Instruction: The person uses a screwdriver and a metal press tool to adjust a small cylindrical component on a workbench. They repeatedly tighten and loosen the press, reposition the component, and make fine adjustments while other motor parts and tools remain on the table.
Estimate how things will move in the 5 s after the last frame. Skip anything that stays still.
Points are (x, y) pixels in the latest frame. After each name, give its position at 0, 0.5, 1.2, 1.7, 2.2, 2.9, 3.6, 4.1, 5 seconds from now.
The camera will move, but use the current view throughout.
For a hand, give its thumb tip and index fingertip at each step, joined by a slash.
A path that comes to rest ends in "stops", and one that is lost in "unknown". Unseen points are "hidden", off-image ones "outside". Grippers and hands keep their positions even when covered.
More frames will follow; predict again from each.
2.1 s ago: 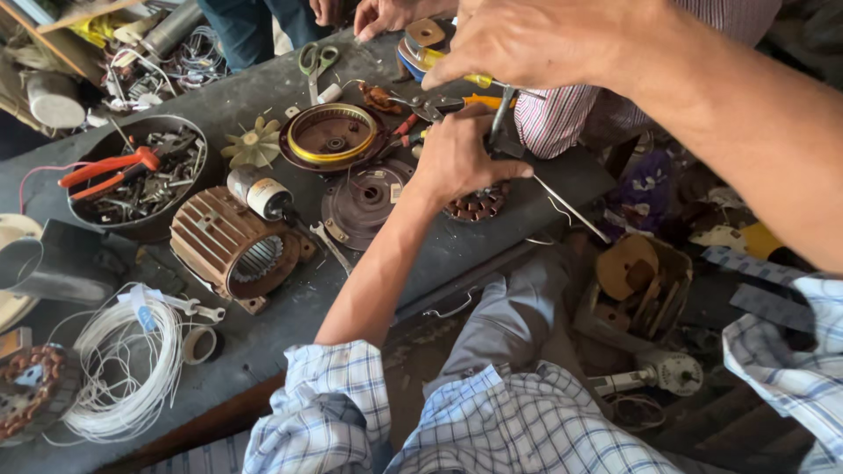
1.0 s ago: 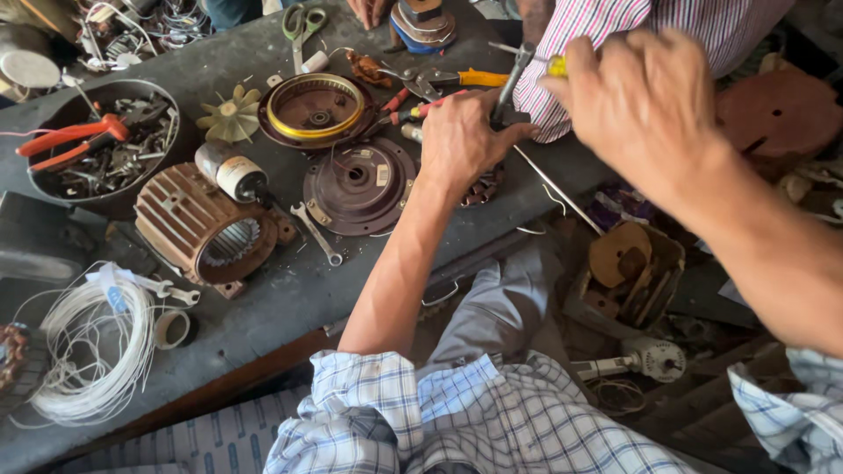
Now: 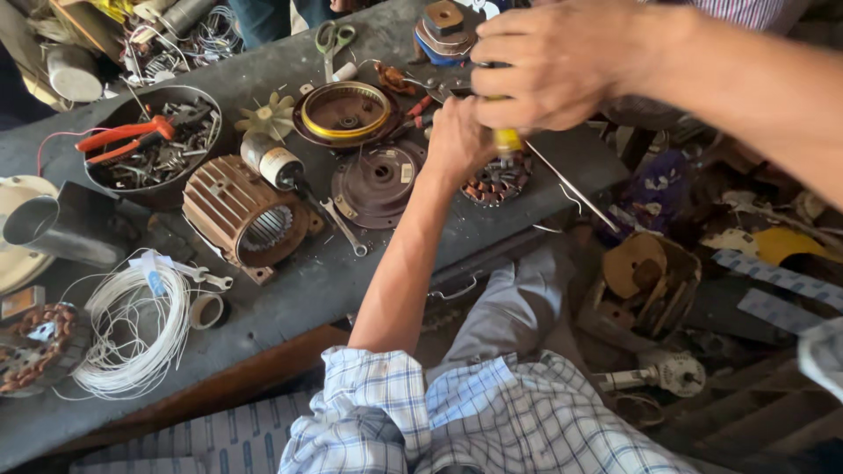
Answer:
yellow-handled screwdriver: (506, 134) (390, 57) (418, 39) (481, 39) (525, 49) hidden hidden hidden hidden
metal screw press (bearing puller): (491, 101) (479, 96) (474, 98) (507, 127) (515, 143) (512, 133) (526, 144) (527, 139) (528, 147)
round motor stator with copper windings: (497, 175) (488, 166) (493, 163) (482, 200) (467, 194) (464, 190) (463, 185) (474, 178) (462, 187)
left hand: (518, 135)/(488, 116) (508, 96)/(465, 79) (504, 100)/(457, 67) (532, 151)/(473, 67) (545, 177)/(467, 74) (540, 160)/(478, 90) (555, 166)/(478, 94) (547, 169)/(482, 99) (551, 175)/(486, 104)
right hand: (505, 112)/(492, 97) (404, 58)/(417, 21) (423, 53)/(447, 6) (500, 67)/outside (566, 77)/(513, 67) (548, 116)/(530, 52) (567, 86)/(566, 58) (555, 96)/(555, 64) (564, 102)/(561, 64)

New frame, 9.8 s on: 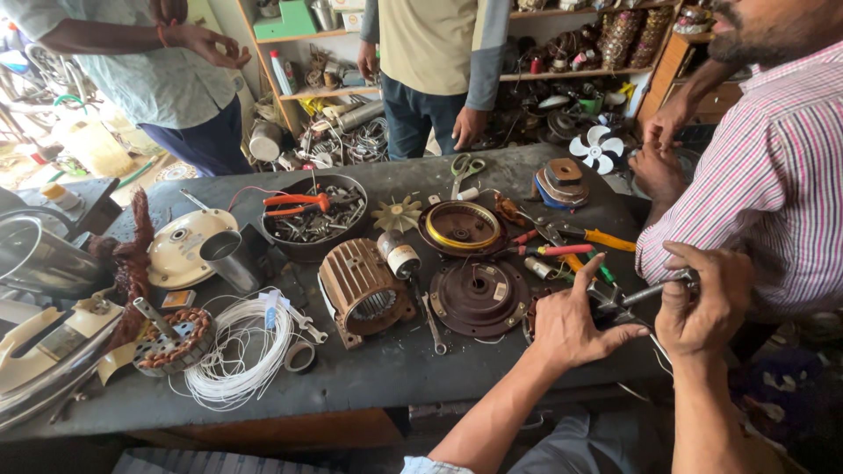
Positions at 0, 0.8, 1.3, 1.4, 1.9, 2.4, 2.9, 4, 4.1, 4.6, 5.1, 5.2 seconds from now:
yellow-handled screwdriver: hidden hidden hidden (773, 328) (761, 323) (767, 359) (708, 256) (731, 291) (728, 296) (735, 294) (744, 276) (747, 271)
metal screw press (bearing puller): (619, 305) (628, 309) (662, 321) (665, 324) (660, 317) (662, 323) (658, 307) (648, 304) (647, 311) (653, 310) (658, 314) (667, 307)
round motor stator with copper windings: (541, 316) (548, 316) (562, 315) (563, 316) (562, 314) (568, 310) (563, 315) (555, 310) (556, 310) (556, 315) (558, 313) (560, 309)
left hand: (646, 338)/(592, 252) (653, 343)/(602, 255) (682, 350)/(635, 261) (682, 351)/(638, 262) (679, 352)/(637, 262) (682, 355)/(644, 265) (679, 339)/(634, 265) (671, 343)/(625, 260) (672, 351)/(631, 264) (675, 352)/(629, 265) (683, 351)/(632, 267) (687, 347)/(634, 268)
right hand: (669, 282)/(668, 249) (688, 291)/(684, 262) (737, 308)/(770, 284) (744, 318)/(788, 285) (780, 342)/(733, 319) (767, 377)/(720, 335) (710, 284)/(727, 240) (708, 312)/(672, 233) (728, 331)/(679, 243) (711, 316)/(751, 285) (734, 307)/(757, 295) (744, 294)/(762, 297)

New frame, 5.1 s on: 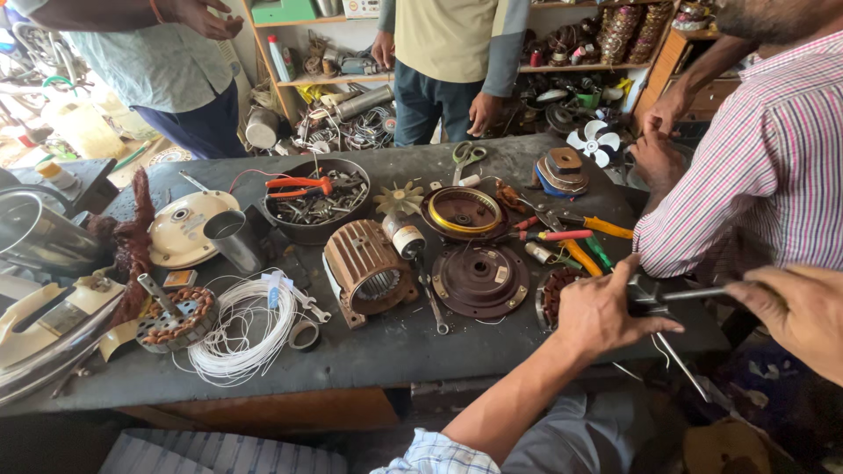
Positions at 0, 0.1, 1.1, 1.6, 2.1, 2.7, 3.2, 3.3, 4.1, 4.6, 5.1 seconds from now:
yellow-handled screwdriver: (739, 263) (741, 259) (774, 358) (683, 249) (688, 247) hidden hidden hidden (790, 324) (749, 310) (681, 294)
metal screw press (bearing puller): (655, 299) (664, 293) (650, 304) (647, 287) (654, 286) (661, 281) (663, 310) (654, 304) (657, 287) (640, 281) (637, 284)
left hand: (679, 333)/(632, 253) (683, 329)/(633, 253) (669, 345)/(640, 259) (671, 321)/(620, 261) (674, 322)/(621, 263) (682, 314)/(621, 271) (675, 349)/(639, 271) (675, 344)/(639, 259) (685, 316)/(625, 242) (670, 312)/(618, 239) (667, 316)/(614, 235)
right hand: (728, 293)/(750, 281) (738, 280)/(754, 284) (741, 354)/(691, 305) (665, 267)/(679, 228) (674, 256)/(664, 216) (688, 219)/(678, 191) unknown

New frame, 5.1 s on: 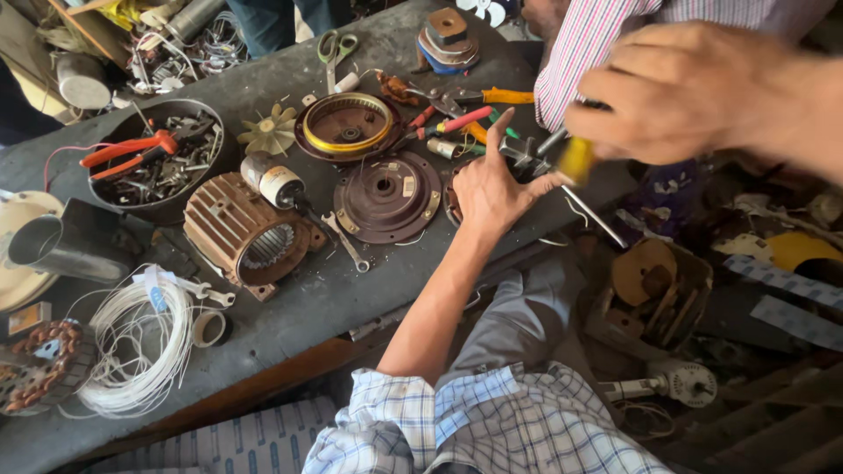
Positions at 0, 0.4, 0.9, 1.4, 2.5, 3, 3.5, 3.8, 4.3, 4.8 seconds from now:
yellow-handled screwdriver: (577, 155) (546, 60) (589, 108) (534, 54) (616, 143) (504, 28) (576, 47) (584, 60) stops
metal screw press (bearing puller): (535, 157) (538, 151) (524, 149) (515, 135) (524, 147) (527, 132) (531, 128) (529, 136) (520, 123) (525, 115)
round motor stator with copper windings: (468, 195) (468, 190) (495, 205) (488, 199) (483, 202) (492, 199) (490, 199) (488, 201) (490, 203) (494, 195)
left hand: (569, 181)/(503, 107) (570, 174)/(504, 108) (557, 182)/(508, 107) (544, 169)/(511, 104) (539, 189)/(544, 129) (553, 168)/(530, 98) (553, 163)/(529, 99) (552, 170)/(533, 101) (556, 144)/(502, 94) (555, 145)/(518, 104)
right hand: (600, 145)/(602, 108) (544, 98)/(539, 49) (580, 110)/(523, 67) (586, 86)/(559, 43) (655, 162)/(574, 111) (515, 54)/(536, 33) (562, 29)/(528, 23) (582, 36)/(532, 33) (582, 105)/(582, 61) (611, 62)/(610, 24)

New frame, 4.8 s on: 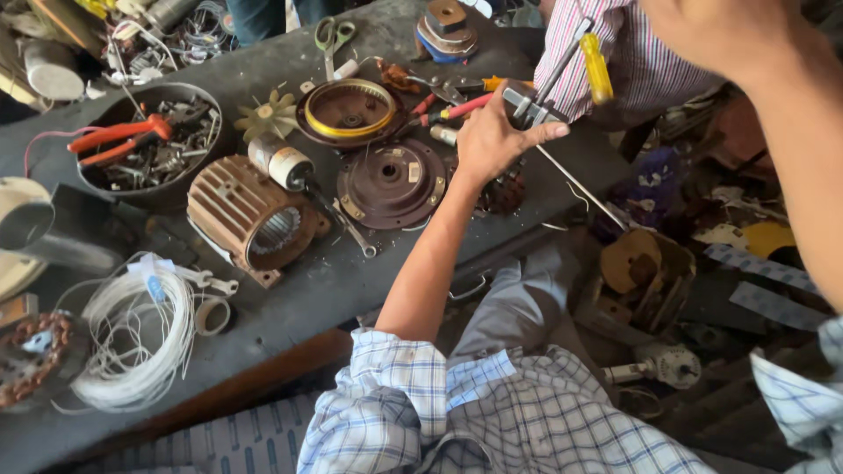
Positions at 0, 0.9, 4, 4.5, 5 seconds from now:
yellow-handled screwdriver: (594, 59) hidden (623, 48) (550, 21) hidden
left hand: (562, 138)/(523, 98) (557, 142)/(507, 96) (566, 147)/(536, 94) (564, 139)/(545, 101) (566, 136)/(549, 93)

